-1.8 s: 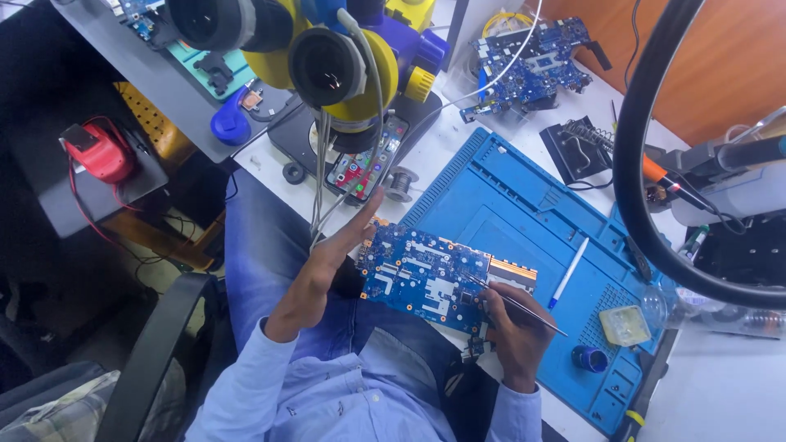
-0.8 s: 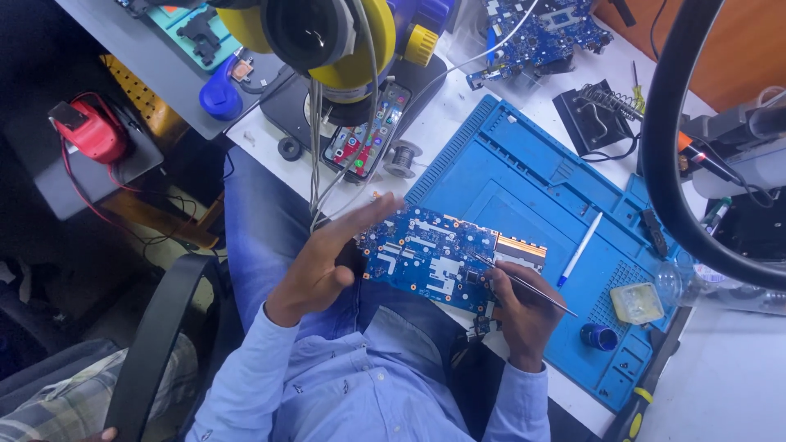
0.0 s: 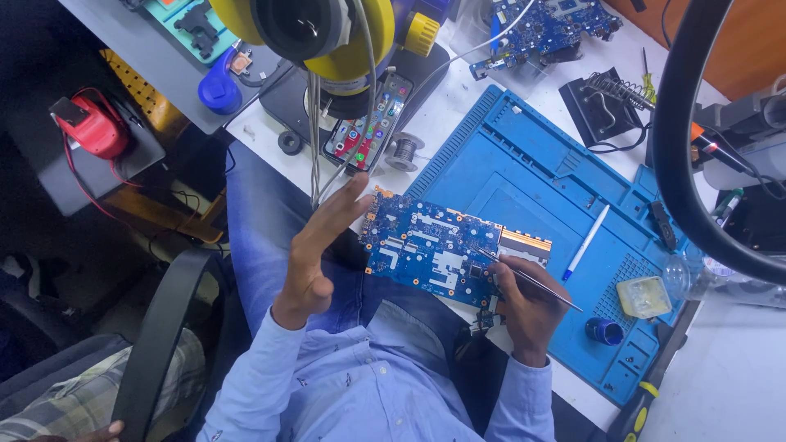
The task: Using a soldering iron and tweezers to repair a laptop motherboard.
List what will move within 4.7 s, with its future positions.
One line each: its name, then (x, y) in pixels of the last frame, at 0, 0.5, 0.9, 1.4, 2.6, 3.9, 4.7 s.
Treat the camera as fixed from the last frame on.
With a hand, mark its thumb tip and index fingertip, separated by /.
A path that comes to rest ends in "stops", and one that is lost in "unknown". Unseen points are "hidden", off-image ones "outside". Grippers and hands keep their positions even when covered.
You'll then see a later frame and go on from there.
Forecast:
metal tweezers: (533, 281) (533, 285) (530, 286) (529, 292) (548, 205) (513, 183) (496, 181)
left hand: (326, 280)/(373, 202) (303, 288)/(358, 218) (286, 251)/(317, 232) (272, 216)/(274, 224) (272, 211)/(279, 220) (277, 211)/(288, 218) (469, 197)/(481, 179)
right hand: (499, 268)/(505, 257) (500, 270)/(506, 259) (499, 272)/(504, 260) (498, 270)/(501, 259) (515, 194)/(518, 182) (509, 183)/(510, 172) (508, 185)/(511, 173)

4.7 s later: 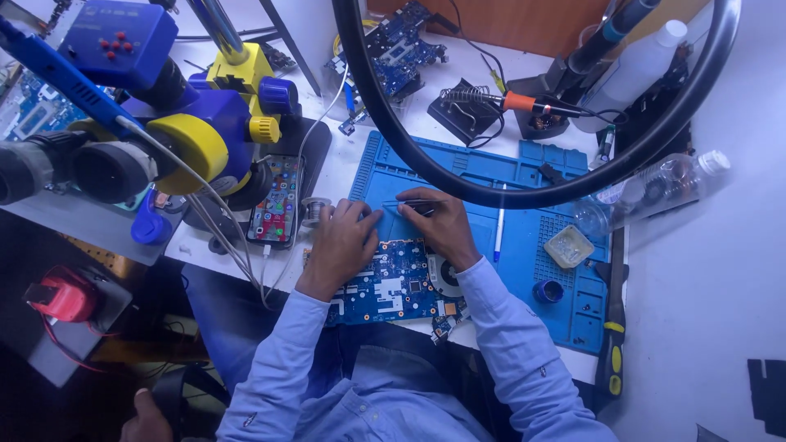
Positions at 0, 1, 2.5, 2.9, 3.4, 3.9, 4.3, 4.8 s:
metal tweezers: (411, 204) (410, 205) (431, 207) stops
left hand: (375, 234)/(379, 214) (368, 227)/(375, 210) (290, 290)/(278, 271) (298, 299)/(281, 282) (281, 305)/(269, 293) (281, 308)/(265, 296) (244, 334)/(235, 299) (257, 317)/(256, 305)
right hand: (400, 210)/(400, 198) (400, 210)/(399, 201) (453, 201)/(443, 206) (345, 312)/(353, 248) (320, 348)/(329, 269) (303, 351)/(314, 276) (505, 237)/(434, 210) (386, 306)/(355, 344)

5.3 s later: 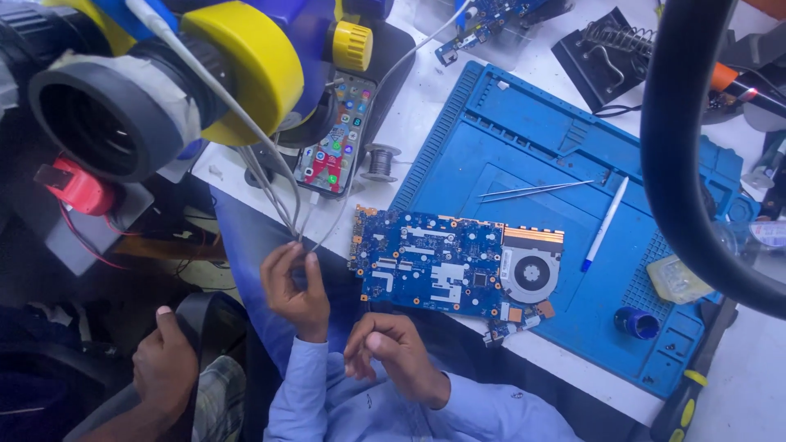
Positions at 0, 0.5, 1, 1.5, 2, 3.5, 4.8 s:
left hand: (308, 257)/(296, 247) (315, 264)/(314, 250) (343, 288)/(362, 253) (444, 340)/(468, 286) (472, 323)/(487, 290) (445, 331)/(478, 297) (443, 342)/(471, 299)
right hand: (375, 334)/(354, 352) (354, 352)/(342, 368) (352, 402)/(335, 413) outside outside outside outside

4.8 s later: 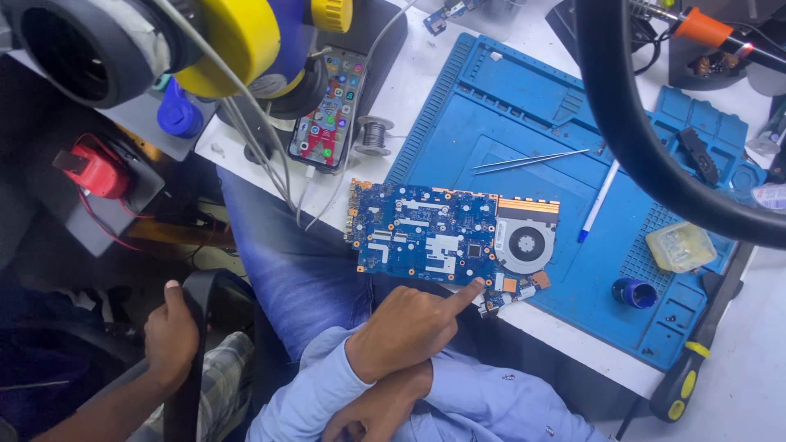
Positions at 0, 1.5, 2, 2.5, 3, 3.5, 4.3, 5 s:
orange-handled soldering iron: (704, 29) (704, 29) outside outside outside (722, 178) (576, 272) (505, 277)
left hand: (445, 319)/(474, 275) (345, 379)/(347, 354) (355, 337)/(345, 323) (368, 336)/(364, 317) (378, 336)/(377, 317) (407, 349)/(410, 334) (449, 344)/(454, 331) (445, 313)/(435, 273)
right hand: outside (439, 434)/(406, 372) outside/(783, 25) outside outside (766, 175)/(718, 179) (580, 274)/(564, 263) (520, 279)/(503, 252)

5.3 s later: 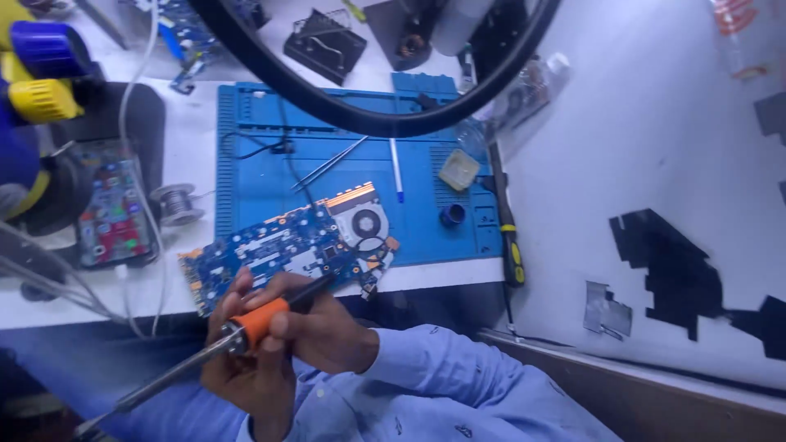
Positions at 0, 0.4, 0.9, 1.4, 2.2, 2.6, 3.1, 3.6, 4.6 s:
orange-handled soldering iron: (260, 323) (272, 295) (310, 259) (310, 242) (317, 238) (306, 240) (290, 252) (262, 274) (220, 244)
flat file with black and yellow handle: (505, 217) (505, 217) (494, 200) (507, 227) (584, 272) (404, 265) (389, 232) (400, 179) (371, 248)
left hand: (281, 337)/(245, 294) (281, 307)/(270, 271) (308, 276)/(311, 236) (308, 240)/(332, 214) (308, 236)/(344, 217) (295, 239)/(331, 217) (277, 248)/(314, 229) (247, 265)/(302, 241) (201, 239)/(272, 211)
right hand: (285, 314)/(266, 302) (338, 325)/(321, 320) (490, 231)/(505, 210) (510, 250)/(528, 228) (565, 309)/(585, 276) (396, 296)/(414, 267) (388, 281)/(405, 252) (382, 253)/(395, 202) (372, 291)/(375, 264)

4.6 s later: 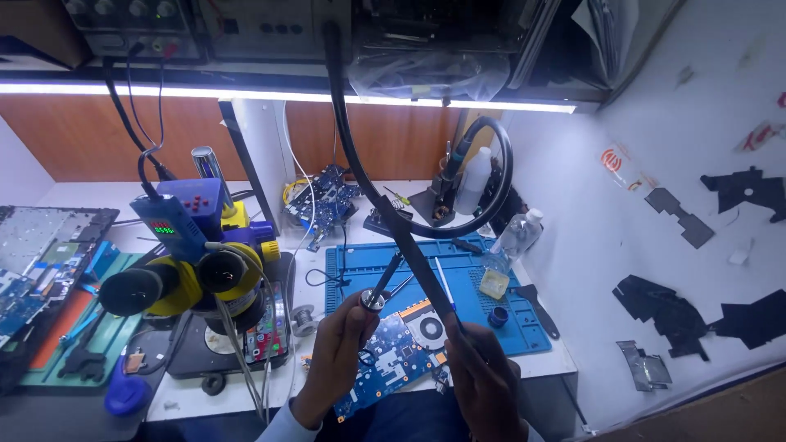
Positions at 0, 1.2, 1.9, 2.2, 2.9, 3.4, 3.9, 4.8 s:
orange-handled soldering iron: (368, 304) (376, 313) (390, 311) (376, 313) (372, 313) (377, 328) (385, 334) (385, 327)
flat file with black and yellow handle: (446, 311) (446, 299) (444, 266) (462, 304) (445, 295) (476, 318) (455, 311) (453, 316)
left hand: (357, 304)/(386, 297) (365, 312)/(389, 307) (381, 323)/(390, 312) (365, 317)/(383, 315) (374, 327)/(385, 318) (365, 332)/(383, 328) (378, 338)/(389, 326) (376, 332)/(389, 323)
right hand: (450, 344)/(450, 314) (451, 337)/(452, 302) (452, 313)/(453, 279) (463, 342)/(468, 308) (445, 335)/(449, 303) (473, 352)/(480, 324) (459, 353)/(464, 318) (456, 351)/(457, 317)

